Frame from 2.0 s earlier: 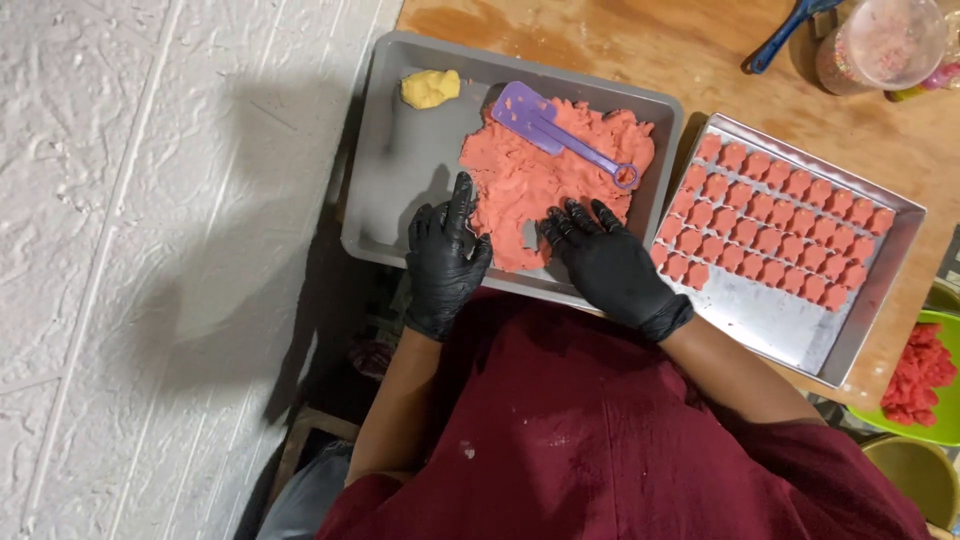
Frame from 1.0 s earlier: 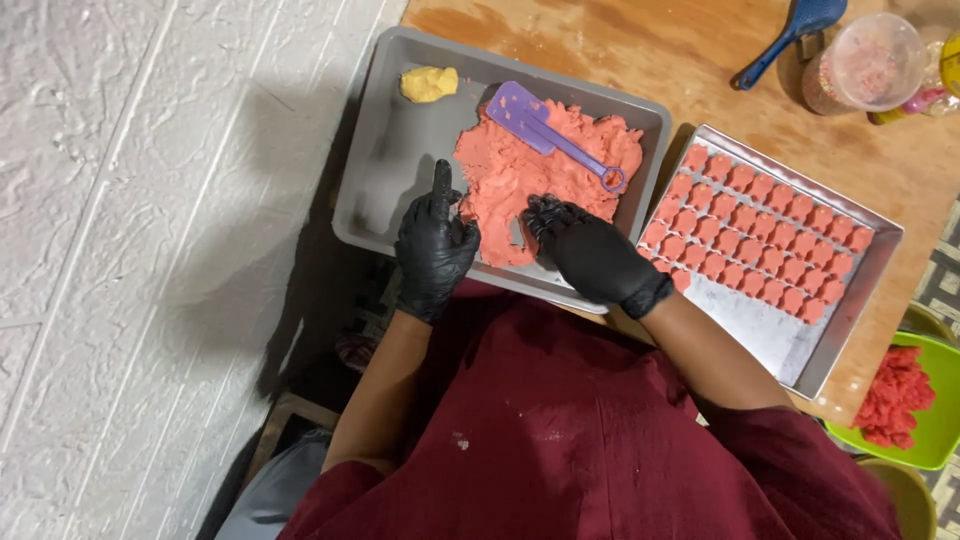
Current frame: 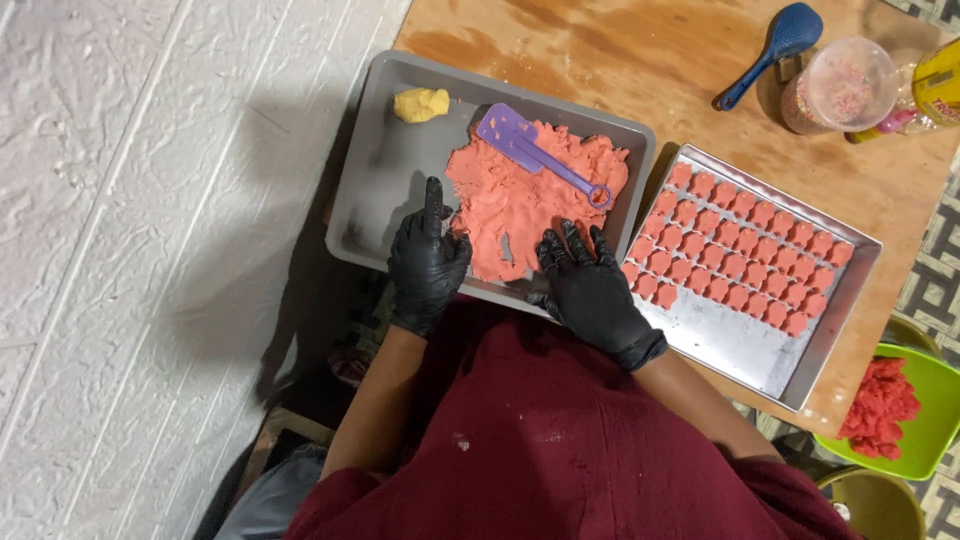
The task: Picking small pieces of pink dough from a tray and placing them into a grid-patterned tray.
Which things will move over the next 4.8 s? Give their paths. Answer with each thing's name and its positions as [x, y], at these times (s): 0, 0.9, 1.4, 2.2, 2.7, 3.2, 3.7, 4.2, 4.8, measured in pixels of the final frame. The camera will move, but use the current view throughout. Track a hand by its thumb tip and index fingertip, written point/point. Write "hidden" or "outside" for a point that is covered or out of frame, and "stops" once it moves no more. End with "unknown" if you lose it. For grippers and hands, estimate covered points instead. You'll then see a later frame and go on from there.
right hand: [529, 298]/[544, 250] [515, 284]/[518, 238] [531, 325]/[534, 275] [502, 313]/[512, 258] [512, 307]/[520, 244] [495, 322]/[508, 255] [531, 314]/[544, 246] [505, 328]/[518, 259] [505, 335]/[505, 279]

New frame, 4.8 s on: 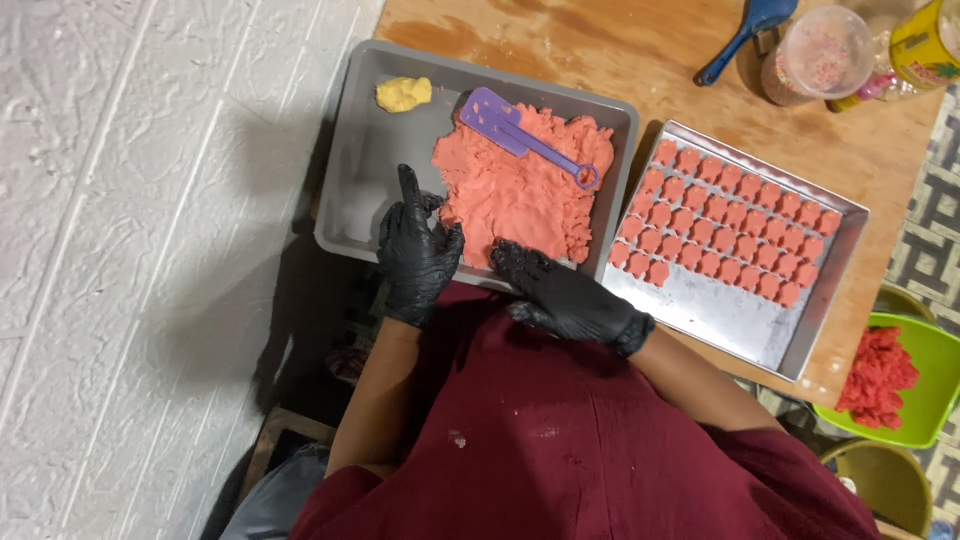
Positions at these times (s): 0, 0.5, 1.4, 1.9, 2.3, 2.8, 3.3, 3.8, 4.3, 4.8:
small metal cookie cutter: [444, 222] [447, 225] [530, 232] [532, 231] [533, 231] [533, 230] [509, 212] [513, 206] [517, 199] [521, 192]
left hand: [455, 226]/[414, 176] [462, 229]/[433, 188] [527, 256]/[532, 183] [508, 246]/[532, 223] [502, 248]/[533, 232] [505, 247]/[527, 238] [430, 220]/[424, 164] [429, 218]/[417, 167] [430, 206]/[417, 165] [501, 213]/[483, 183]
right hand: [498, 317]/[497, 262] [512, 292]/[507, 238] [579, 254]/[562, 234] [553, 273]/[543, 245] [550, 272]/[541, 250] [546, 275]/[542, 254] [522, 238]/[508, 211] [475, 232]/[462, 198] [464, 228]/[470, 213] [515, 195]/[512, 176]

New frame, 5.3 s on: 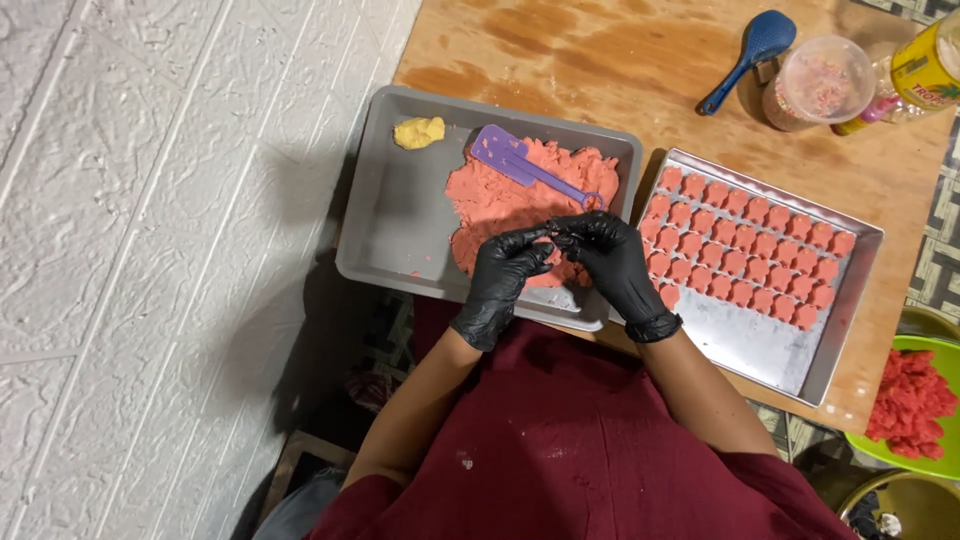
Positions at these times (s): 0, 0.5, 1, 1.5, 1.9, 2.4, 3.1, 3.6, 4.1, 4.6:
left hand: [556, 245]/[546, 228] [560, 243]/[550, 222] [559, 251]/[557, 228] [557, 255]/[556, 227] [547, 250]/[541, 226] [508, 254]/[503, 218] [568, 315]/[546, 249] [567, 321]/[548, 251] [555, 320]/[522, 221] [548, 317]/[540, 246]
right hand: [556, 239]/[560, 218] [546, 248]/[548, 227] [558, 254]/[568, 231] [565, 253]/[559, 241] [544, 251]/[544, 229] [542, 258]/[541, 240] [582, 252]/[575, 229] [556, 271]/[553, 242] [564, 260]/[567, 248] [581, 257]/[573, 239]

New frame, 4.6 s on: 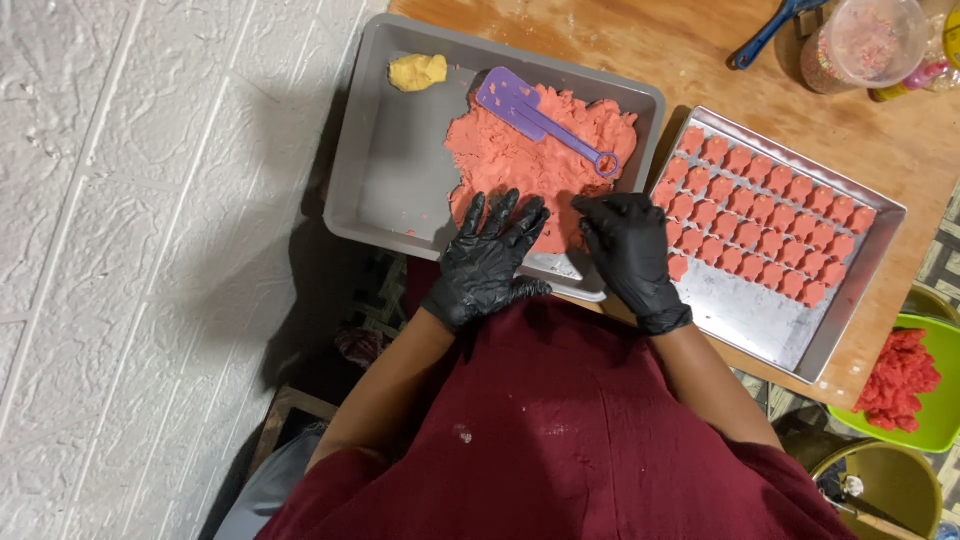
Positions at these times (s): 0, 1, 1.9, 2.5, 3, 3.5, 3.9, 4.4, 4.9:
left hand: [550, 288]/[546, 212] [544, 302]/[546, 220] [532, 301]/[520, 194] [537, 306]/[521, 195] [533, 304]/[513, 187] [536, 300]/[513, 185] [539, 297]/[512, 183] [539, 293]/[512, 183] [533, 245]/[535, 183]
right hand: [589, 226]/[582, 206] [576, 250]/[557, 212] [540, 255]/[532, 207] [545, 242]/[538, 198] [525, 260]/[524, 206] [528, 271]/[519, 223] [536, 271]/[528, 222] [537, 260]/[539, 200] [554, 244]/[558, 186]

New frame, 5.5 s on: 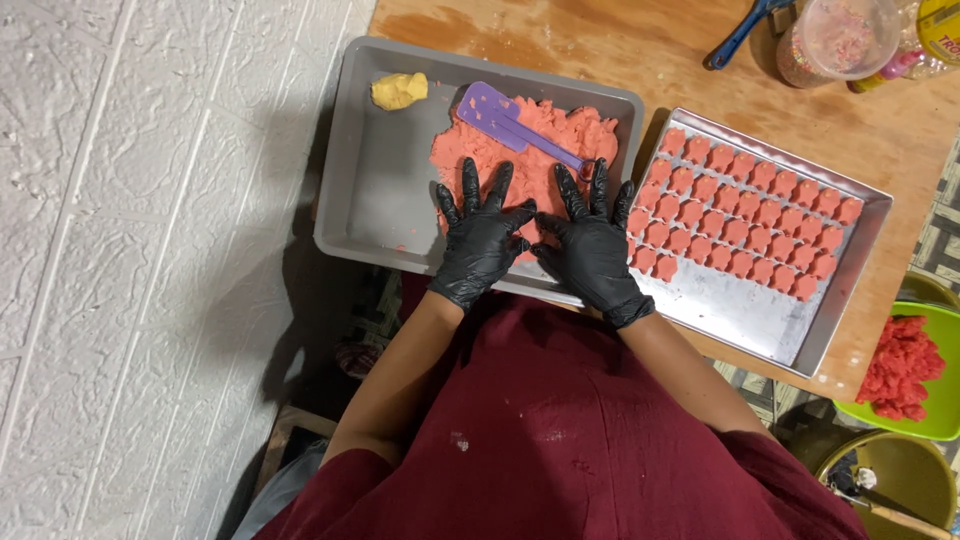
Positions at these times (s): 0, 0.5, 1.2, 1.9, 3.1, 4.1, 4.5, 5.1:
small metal cookie cutter: [530, 231] [533, 230] [531, 226] [527, 228] [529, 229] [531, 245] [485, 221] [484, 212]
flower-shaped pink dough piece: hidden hidden [530, 226] [527, 228] [528, 229] [531, 245] [484, 221] [486, 213]
left hand: [526, 240]/[534, 199] [525, 240]/[536, 204] [523, 244]/[519, 176] [523, 238]/[516, 209] [519, 226]/[522, 202] [517, 238]/[530, 225] [474, 213]/[481, 200] [478, 208]/[484, 191]
right hand: [535, 249]/[526, 206] [544, 263]/[536, 236] [533, 212]/[530, 163] [520, 219]/[509, 171] [545, 259]/[547, 217] [537, 242]/[527, 223] [526, 201]/[510, 181] [505, 215]/[499, 183]

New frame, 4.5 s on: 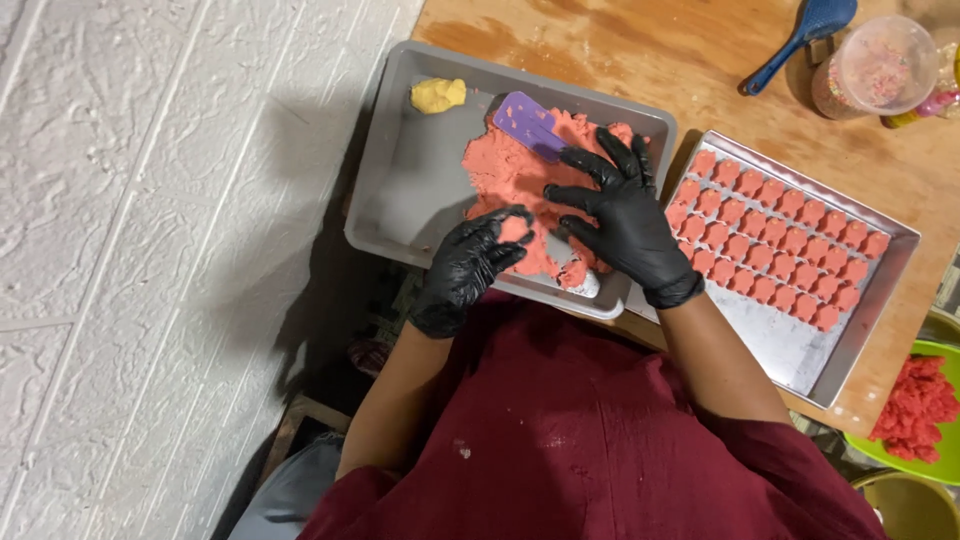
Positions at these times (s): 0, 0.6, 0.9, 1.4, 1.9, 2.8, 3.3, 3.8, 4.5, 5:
small metal cookie cutter: [514, 229] [516, 220] [533, 226] [543, 224] [510, 224] [532, 236] [537, 237] [536, 244] hidden hidden
flower-shaped pink dough piece: [513, 229] [516, 222] [531, 229] [541, 224] [509, 225] [530, 231] [535, 232] [531, 239] [490, 208] [522, 205]
left hand: [504, 221]/[512, 209] [510, 216]/[517, 200] [522, 224]/[528, 203] [530, 235]/[533, 210] [496, 226]/[502, 203] [533, 232]/[529, 187] [539, 232]/[535, 182] [539, 252]/[524, 171] [483, 203]/[494, 174] [521, 209]/[507, 168]
right hand: [557, 213]/[544, 192] [535, 225]/[533, 194] [539, 225]/[538, 204] [540, 227]/[544, 206] [529, 230]/[520, 200] [539, 235]/[534, 209] [544, 237]/[540, 207] [545, 240]/[542, 215] [540, 237]/[533, 230] [535, 225]/[541, 184]

